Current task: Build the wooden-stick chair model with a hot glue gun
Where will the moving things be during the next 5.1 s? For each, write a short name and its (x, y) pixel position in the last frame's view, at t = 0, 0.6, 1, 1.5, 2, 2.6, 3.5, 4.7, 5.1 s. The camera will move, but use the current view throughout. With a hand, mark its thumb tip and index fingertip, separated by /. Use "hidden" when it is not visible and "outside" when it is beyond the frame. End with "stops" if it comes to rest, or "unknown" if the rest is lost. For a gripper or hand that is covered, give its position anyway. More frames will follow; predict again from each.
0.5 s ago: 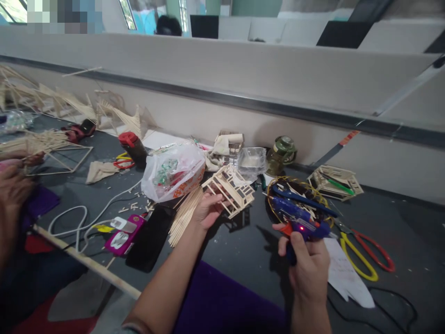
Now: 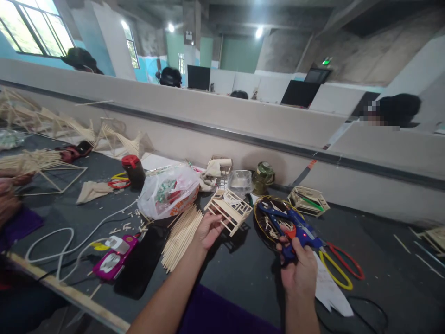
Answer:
wooden-stick chair model: (228, 211) (228, 206) (226, 213) (226, 221) (225, 219) (226, 216) (228, 220) (231, 226) (230, 225)
blue hot glue gun: (298, 238) (315, 276) (325, 298) (301, 293) (302, 303) (306, 308) stops
left hand: (223, 217)/(218, 207) (220, 214)/(217, 199) (219, 225)/(216, 211) (219, 232)/(214, 217) (218, 231)/(214, 217) (220, 232)/(214, 220) (221, 231)/(216, 217) (222, 235)/(219, 224) (221, 233)/(216, 217)

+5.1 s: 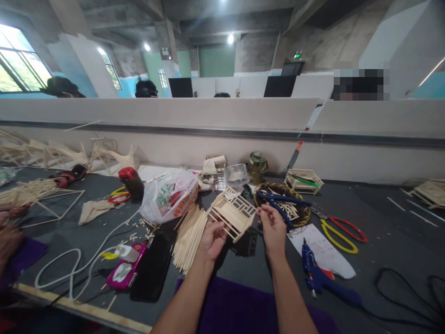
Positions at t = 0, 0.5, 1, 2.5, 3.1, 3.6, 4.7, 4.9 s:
right hand: (262, 211)/(262, 207) (260, 212)/(255, 206) (260, 213)/(256, 207) (259, 215)/(254, 209) stops

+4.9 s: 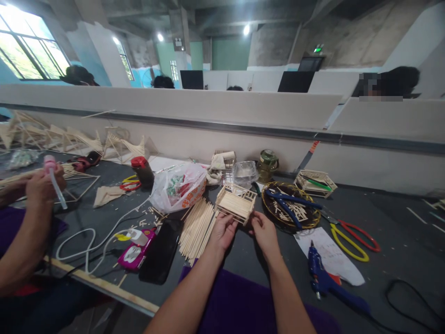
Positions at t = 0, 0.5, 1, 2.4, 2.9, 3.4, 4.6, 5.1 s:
wooden-stick chair model: (236, 203) (238, 203) (237, 207) (236, 209) (236, 205) (244, 213) (247, 218) (247, 220)
left hand: (235, 215)/(230, 208) (238, 215)/(234, 209) (245, 229)/(244, 225) (230, 250)/(223, 231) (232, 228)/(216, 206) (230, 231)/(224, 209) (228, 225)/(230, 222) (228, 224)/(230, 222)
right hand: (252, 218)/(249, 212) (252, 224)/(245, 215) (252, 224)/(247, 215) (254, 231)/(257, 217) (254, 232)/(259, 213) (260, 231)/(266, 219) (266, 235)/(265, 224) (271, 236)/(265, 224)

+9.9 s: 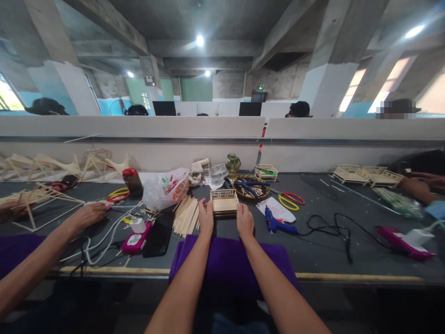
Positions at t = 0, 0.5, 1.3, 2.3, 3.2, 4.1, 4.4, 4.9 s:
right hand: (240, 205)/(237, 206) (242, 206)/(238, 207) (243, 206)/(241, 204) (230, 209)/(227, 201) (211, 203)/(205, 200) (241, 193)/(238, 192) (234, 198)/(231, 196) (235, 198)/(234, 194)

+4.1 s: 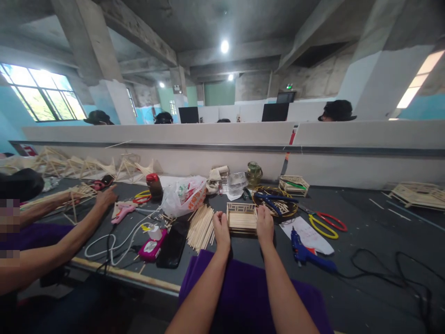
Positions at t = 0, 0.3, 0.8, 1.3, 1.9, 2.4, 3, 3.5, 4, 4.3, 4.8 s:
wooden-stick chair model: (242, 218) (240, 217) (240, 218) (242, 219) (240, 217) (238, 215) (235, 208) (235, 206) (233, 202) (230, 199) (230, 199)
left hand: (223, 216)/(223, 214) (224, 216)/(224, 214) (225, 216)/(226, 216) (223, 214)/(228, 214) (224, 214)/(224, 213) (222, 213)/(222, 213) (221, 210)/(221, 208) (221, 214)/(220, 213) (223, 212)/(223, 211) (222, 212)/(223, 213) (229, 213)/(233, 219)
right hand: (262, 210)/(258, 207) (253, 215)/(250, 212) (254, 215)/(253, 209) (265, 212)/(257, 207) (265, 213)/(258, 209) (256, 214)/(251, 216) (249, 217)/(249, 211) (248, 220)/(248, 217) (244, 222)/(243, 213) (240, 224)/(240, 211) (239, 225)/(237, 212)

